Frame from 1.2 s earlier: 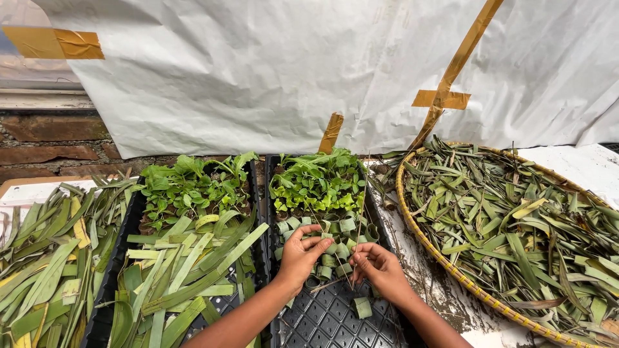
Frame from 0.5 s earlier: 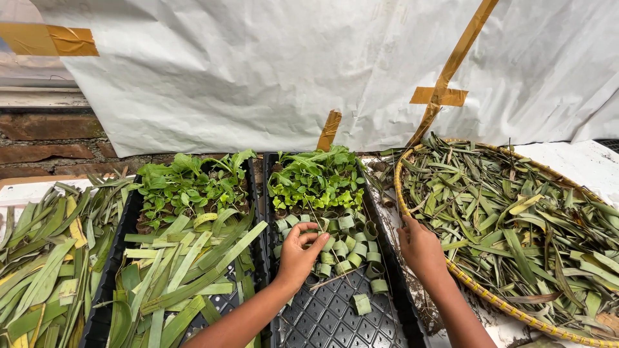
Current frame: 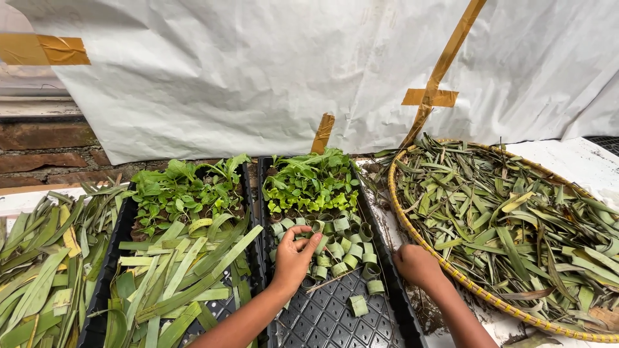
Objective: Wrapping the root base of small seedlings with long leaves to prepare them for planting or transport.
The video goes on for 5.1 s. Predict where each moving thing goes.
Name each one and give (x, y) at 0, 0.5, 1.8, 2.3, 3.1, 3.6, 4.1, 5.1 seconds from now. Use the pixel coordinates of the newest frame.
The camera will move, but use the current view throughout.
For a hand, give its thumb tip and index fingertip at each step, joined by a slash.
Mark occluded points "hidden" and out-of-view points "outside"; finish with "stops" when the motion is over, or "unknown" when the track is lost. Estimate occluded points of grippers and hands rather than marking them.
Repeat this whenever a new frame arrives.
thin brown stick: hidden (384, 214) (383, 217) (384, 229) (352, 239) (349, 238) (350, 240) (345, 243)
left hand: (320, 237)/(313, 231) (319, 237)/(314, 233) (319, 237)/(315, 235) (317, 236)/(310, 229) (328, 239)/(320, 231) (324, 238)/(312, 226) (329, 243)/(318, 229) (322, 242)/(308, 243)
right hand: (395, 255)/(404, 269) (401, 251)/(404, 248) (400, 246)/(400, 252) (381, 242)/(374, 223) (334, 262)/(351, 254) (337, 245)/(353, 254) (345, 245)/(347, 258) (331, 253)/(335, 253)

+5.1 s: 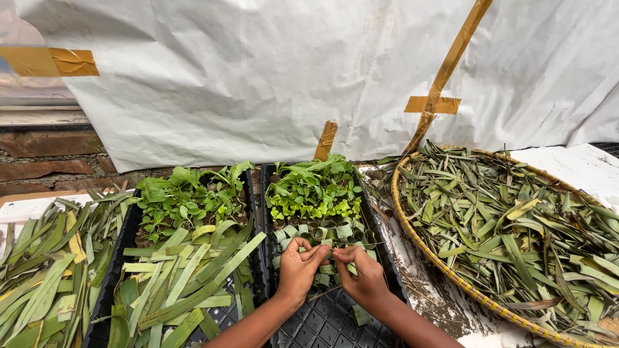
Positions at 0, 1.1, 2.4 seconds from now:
thin brown stick: (348, 249) (366, 251) (349, 247)
left hand: (326, 249)/(312, 250) (333, 257)/(323, 240) (333, 257)/(329, 253)

